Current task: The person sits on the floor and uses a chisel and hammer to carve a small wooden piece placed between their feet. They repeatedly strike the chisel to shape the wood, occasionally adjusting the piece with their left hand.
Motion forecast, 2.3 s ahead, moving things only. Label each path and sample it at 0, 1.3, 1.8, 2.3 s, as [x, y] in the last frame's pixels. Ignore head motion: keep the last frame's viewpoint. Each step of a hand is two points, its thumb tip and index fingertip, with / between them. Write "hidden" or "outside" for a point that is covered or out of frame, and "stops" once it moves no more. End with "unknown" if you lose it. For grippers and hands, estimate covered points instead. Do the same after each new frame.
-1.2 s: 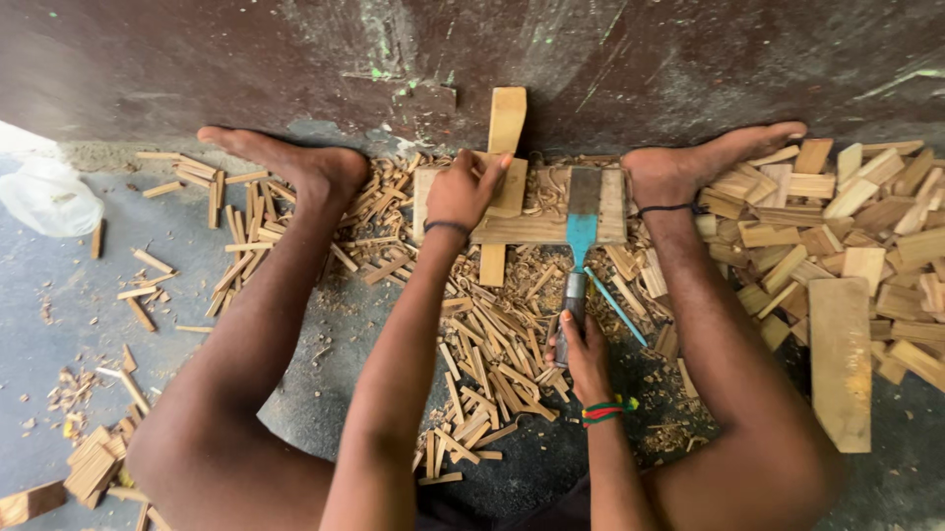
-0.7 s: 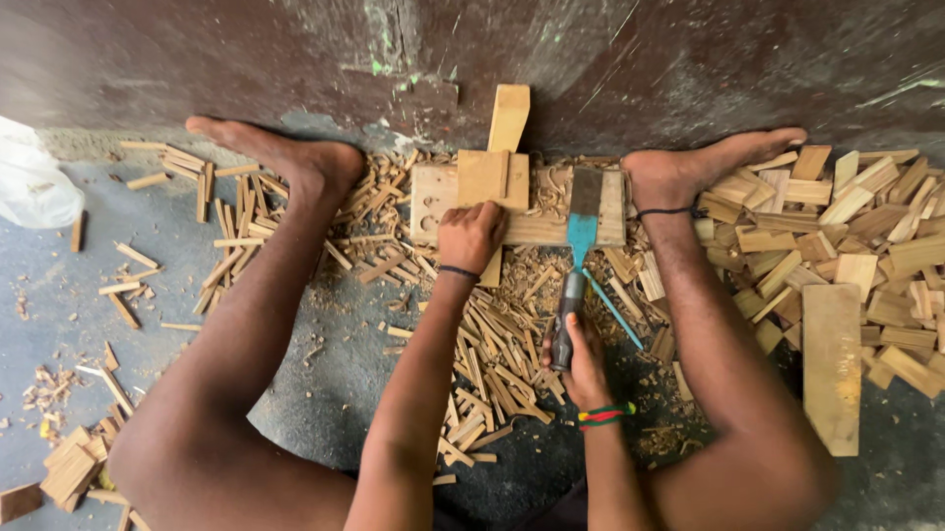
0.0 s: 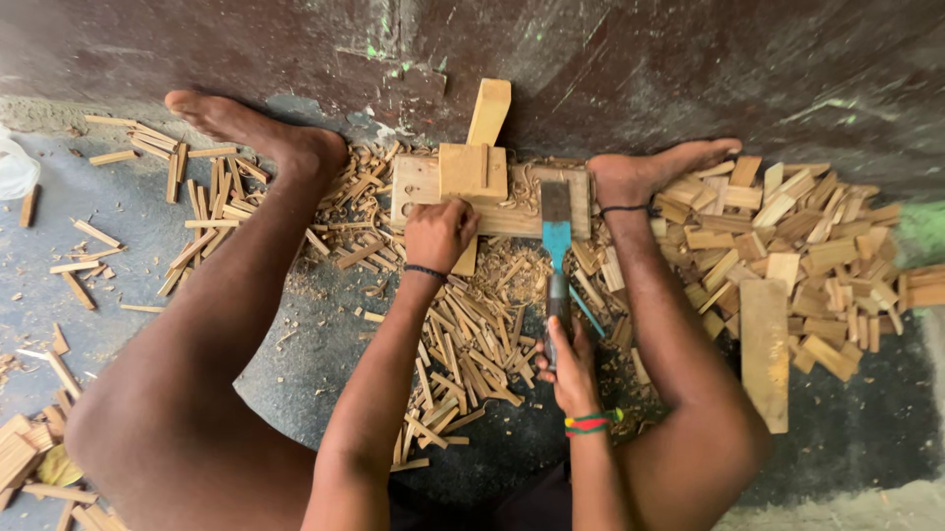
chisel with teal blade and dark handle: [557, 274] [562, 275] [575, 289] [530, 305]
left hand: [480, 214]/[466, 217] [481, 206]/[471, 185] [529, 205]/[503, 168] [583, 291]/[548, 286]
right hand: [551, 320]/[551, 317] [545, 336]/[575, 304] [566, 350]/[590, 314] [546, 352]/[550, 322]

